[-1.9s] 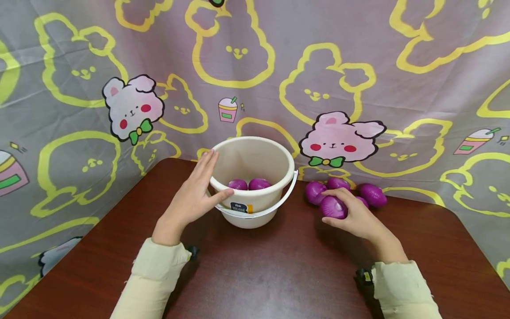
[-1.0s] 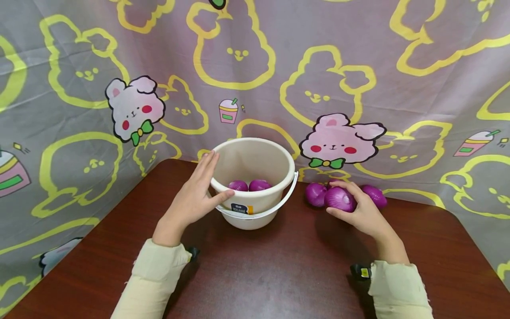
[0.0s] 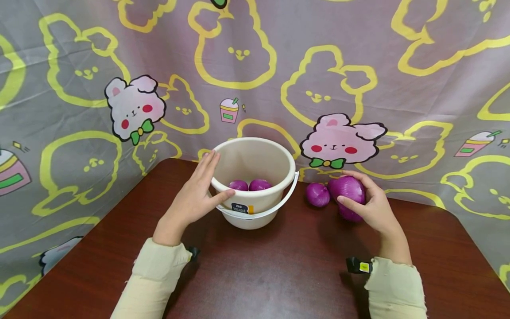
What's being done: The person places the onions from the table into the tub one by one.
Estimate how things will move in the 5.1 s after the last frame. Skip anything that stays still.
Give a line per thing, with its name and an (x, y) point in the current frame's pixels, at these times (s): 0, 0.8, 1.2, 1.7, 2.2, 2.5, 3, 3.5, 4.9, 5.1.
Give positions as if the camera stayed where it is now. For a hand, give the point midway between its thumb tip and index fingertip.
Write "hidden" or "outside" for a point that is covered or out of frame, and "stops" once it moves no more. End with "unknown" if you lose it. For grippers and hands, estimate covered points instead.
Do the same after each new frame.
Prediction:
purple onion: (349, 191) (346, 186) (341, 184) (334, 180) (328, 177) (324, 176) (317, 173) (310, 170) (268, 161) (268, 161)
right hand: (341, 184) (341, 178) (335, 176) (329, 173) (323, 170) (318, 168) (312, 166) (304, 163) (258, 158) (258, 158)

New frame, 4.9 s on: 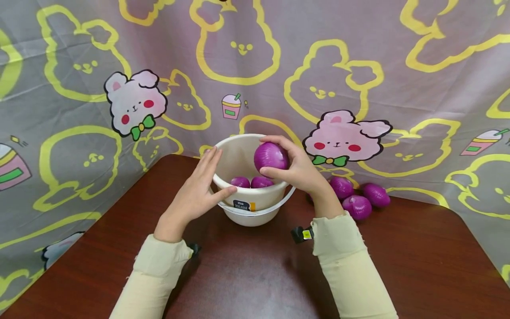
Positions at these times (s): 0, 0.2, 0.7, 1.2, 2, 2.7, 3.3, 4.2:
right hand: (261, 156) (261, 155) (264, 153) (262, 153) (256, 174) (276, 191) (292, 196) (313, 201)

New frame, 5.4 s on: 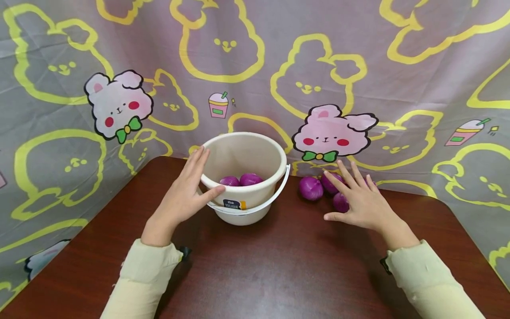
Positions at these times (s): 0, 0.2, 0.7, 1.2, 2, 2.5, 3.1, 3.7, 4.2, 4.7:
purple onion: (342, 202) (342, 202) (342, 202) (342, 202) (342, 202) (340, 208) (341, 205) (337, 205) (338, 202) (337, 193)

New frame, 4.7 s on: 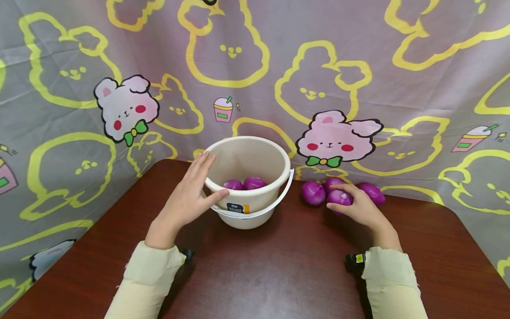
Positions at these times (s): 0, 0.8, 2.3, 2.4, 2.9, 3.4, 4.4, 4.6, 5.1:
purple onion: (340, 200) (338, 190) (344, 185) (344, 185) (339, 184) (334, 185) (317, 188) (312, 189) (303, 189)
right hand: (330, 196) (330, 183) (332, 178) (332, 179) (327, 179) (320, 181) (303, 189) (298, 191) (288, 190)

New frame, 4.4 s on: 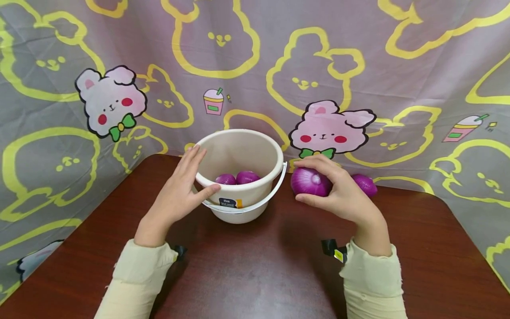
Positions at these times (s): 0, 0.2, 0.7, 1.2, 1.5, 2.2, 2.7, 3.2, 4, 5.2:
purple onion: (310, 182) (305, 183) (295, 182) (287, 173) (280, 170) (266, 162) (254, 161) (249, 161) (220, 179) (220, 179)
right hand: (295, 183) (291, 185) (281, 184) (275, 173) (266, 171) (251, 161) (238, 161) (234, 161) (245, 165) (277, 169)

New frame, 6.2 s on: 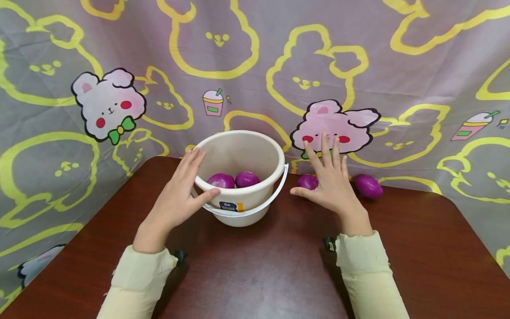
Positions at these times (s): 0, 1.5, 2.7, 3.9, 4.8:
purple onion: (308, 185) (308, 185) (302, 199) stops
right hand: (298, 168) (296, 181) (294, 204) stops

